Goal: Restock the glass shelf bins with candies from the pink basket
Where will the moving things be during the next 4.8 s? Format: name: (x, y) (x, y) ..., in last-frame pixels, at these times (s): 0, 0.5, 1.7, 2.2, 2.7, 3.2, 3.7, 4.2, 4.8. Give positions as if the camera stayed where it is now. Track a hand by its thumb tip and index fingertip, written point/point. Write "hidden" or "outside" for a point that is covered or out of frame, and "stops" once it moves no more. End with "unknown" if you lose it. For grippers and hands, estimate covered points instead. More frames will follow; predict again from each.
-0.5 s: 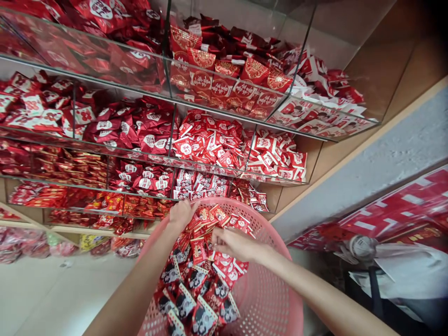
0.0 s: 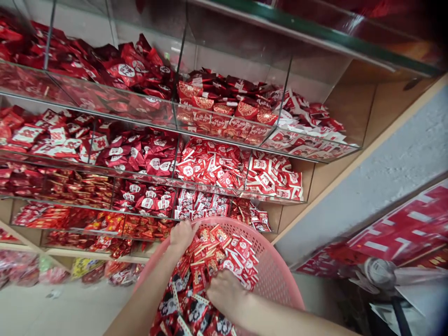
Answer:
pink plastic basket: (218, 291) (216, 282) (216, 285) (219, 323) (214, 319) (213, 319) (215, 316) (216, 315) (216, 323)
red candy packet with white round logo: hidden hidden (207, 190) (215, 215) (220, 227) (222, 241) (221, 243) (222, 238) (223, 235)
left hand: (199, 223)/(187, 226) (198, 223)/(187, 227) (198, 224)/(187, 226) (200, 224)/(188, 226) (200, 224)/(188, 225) (199, 226)/(187, 226) (196, 227)/(184, 227) (218, 236)/(216, 241) (218, 229)/(214, 235)
right hand: (215, 297)/(215, 304) (210, 278)/(207, 278) (211, 185)/(214, 187) (221, 219)/(223, 218) (220, 231)/(221, 228) (217, 244)/(219, 243) (216, 244)/(218, 242) (220, 241)/(220, 237) (229, 230)/(227, 233)

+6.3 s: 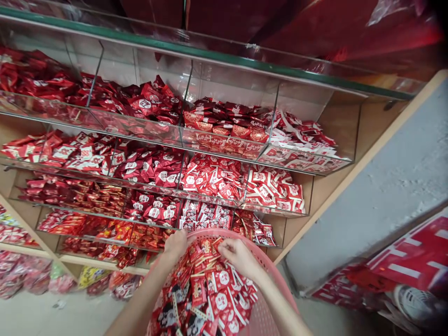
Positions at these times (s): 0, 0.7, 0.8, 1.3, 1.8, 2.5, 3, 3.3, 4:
pink plastic basket: (216, 295) (226, 298) (225, 299) (225, 324) outside outside outside outside (224, 329)
red candy packet with white round logo: hidden (224, 187) (225, 187) (234, 191) (242, 283) (238, 292) hidden hidden hidden
right hand: (220, 247)/(221, 256) (228, 191)/(224, 193) (229, 192)/(227, 193) (236, 192)/(233, 194) (243, 293)/(246, 298) (243, 301)/(245, 303) (235, 300)/(221, 292) (242, 294)/(241, 293) (237, 278)/(245, 274)

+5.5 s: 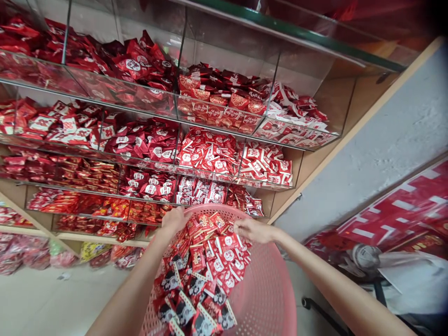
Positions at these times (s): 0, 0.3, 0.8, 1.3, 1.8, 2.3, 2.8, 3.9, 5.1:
pink plastic basket: (218, 280) (220, 277) (221, 267) (222, 270) (220, 271) (220, 271) (220, 268) (223, 260) (222, 268)
red candy packet with white round logo: hidden hidden (221, 163) (218, 165) (226, 174) (230, 216) (234, 225) (235, 221) hidden
red candy packet with white round logo: hidden hidden hidden hidden hidden hidden hidden (208, 157) (234, 198)
left hand: (191, 213)/(182, 214) (190, 213)/(181, 214) (189, 212)/(182, 214) (192, 211)/(184, 211) (191, 209)/(183, 208) stops
right hand: (235, 231)/(239, 238) (230, 228)/(234, 232) (220, 163)/(222, 161) (217, 168)/(221, 159) (224, 176)/(232, 161) (227, 218)/(229, 212) (234, 220)/(235, 212) (206, 170)/(203, 159) (231, 193)/(220, 198)

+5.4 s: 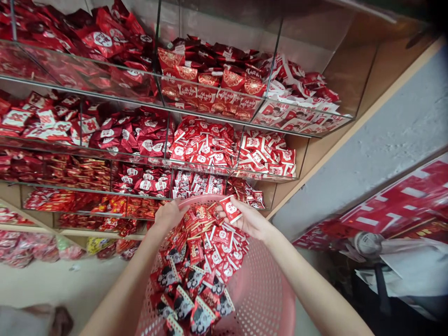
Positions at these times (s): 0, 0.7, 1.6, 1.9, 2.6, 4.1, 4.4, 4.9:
pink plastic basket: (216, 275) (211, 283) (213, 277) (214, 267) (211, 274) (210, 277) (210, 276) (207, 287)
red candy packet with white round logo: (230, 209) (228, 231) (222, 224) (222, 224) (222, 224) (222, 224) hidden hidden
left hand: (188, 206)/(178, 203) (189, 207)/(180, 207) (189, 208)/(179, 206) (183, 208)/(173, 207) (174, 212)/(164, 212) (175, 211)/(164, 213) (176, 212)/(166, 212) (173, 216)/(163, 216)
right hand: (231, 198)/(222, 203) (228, 223)/(228, 226) (219, 240)/(220, 240) (220, 198)/(219, 201) (200, 164)/(200, 158) (210, 159)/(211, 157) (217, 221)/(216, 217) (222, 239)/(217, 239)

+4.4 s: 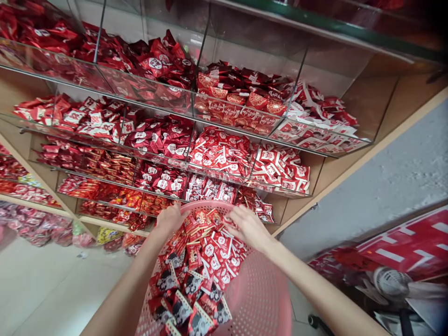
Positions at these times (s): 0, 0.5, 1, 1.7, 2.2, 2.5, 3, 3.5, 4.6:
pink plastic basket: (214, 278) (210, 288) (207, 299) (211, 328) (145, 304) (73, 294) (31, 293) (55, 233) (47, 225)
left hand: (189, 211)/(178, 210) (185, 214)/(176, 213) (174, 232)/(164, 229) (182, 266)/(171, 259) (131, 243)/(128, 236) (67, 224)/(75, 221) (35, 218)/(42, 218) (38, 190)/(43, 193) outside
right hand: (227, 224)/(227, 221) (230, 243)/(225, 243) (249, 240)/(248, 228) (268, 289)/(266, 283) (216, 278)/(220, 266) (152, 260)/(161, 250) (109, 239)/(122, 230) (105, 229)/(136, 219) (107, 199)/(131, 189)

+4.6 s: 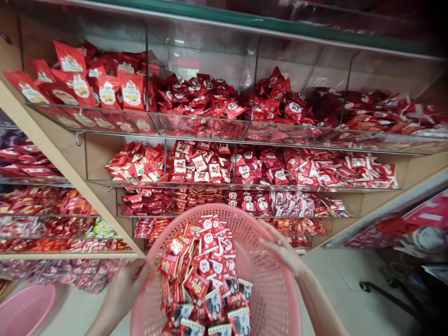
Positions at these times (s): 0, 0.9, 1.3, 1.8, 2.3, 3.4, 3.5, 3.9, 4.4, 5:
pink plastic basket: (216, 278) (188, 282) (191, 261) (188, 254) (189, 257) (181, 278) (180, 278) (182, 281) (183, 275) (180, 261)
red candy packet with white square label: hidden hidden hidden (226, 165) (226, 164) (213, 236) (212, 237) (210, 243) (207, 243) (201, 244)
left hand: (153, 263)/(146, 278) (191, 213)/(191, 213) (195, 204)/(189, 210) (191, 202)/(184, 207) (190, 203)/(183, 209) (194, 202)/(185, 203) (193, 202)/(185, 204) (196, 202)/(187, 204) (194, 202)/(186, 203) (180, 196)/(174, 201)
right hand: (262, 238)/(258, 220) (238, 254)/(229, 227) (235, 235)/(230, 215) (227, 167)/(232, 169) (233, 166)/(234, 170) (216, 235)/(217, 238) (216, 238)/(215, 239) (223, 253)/(219, 254) unknown

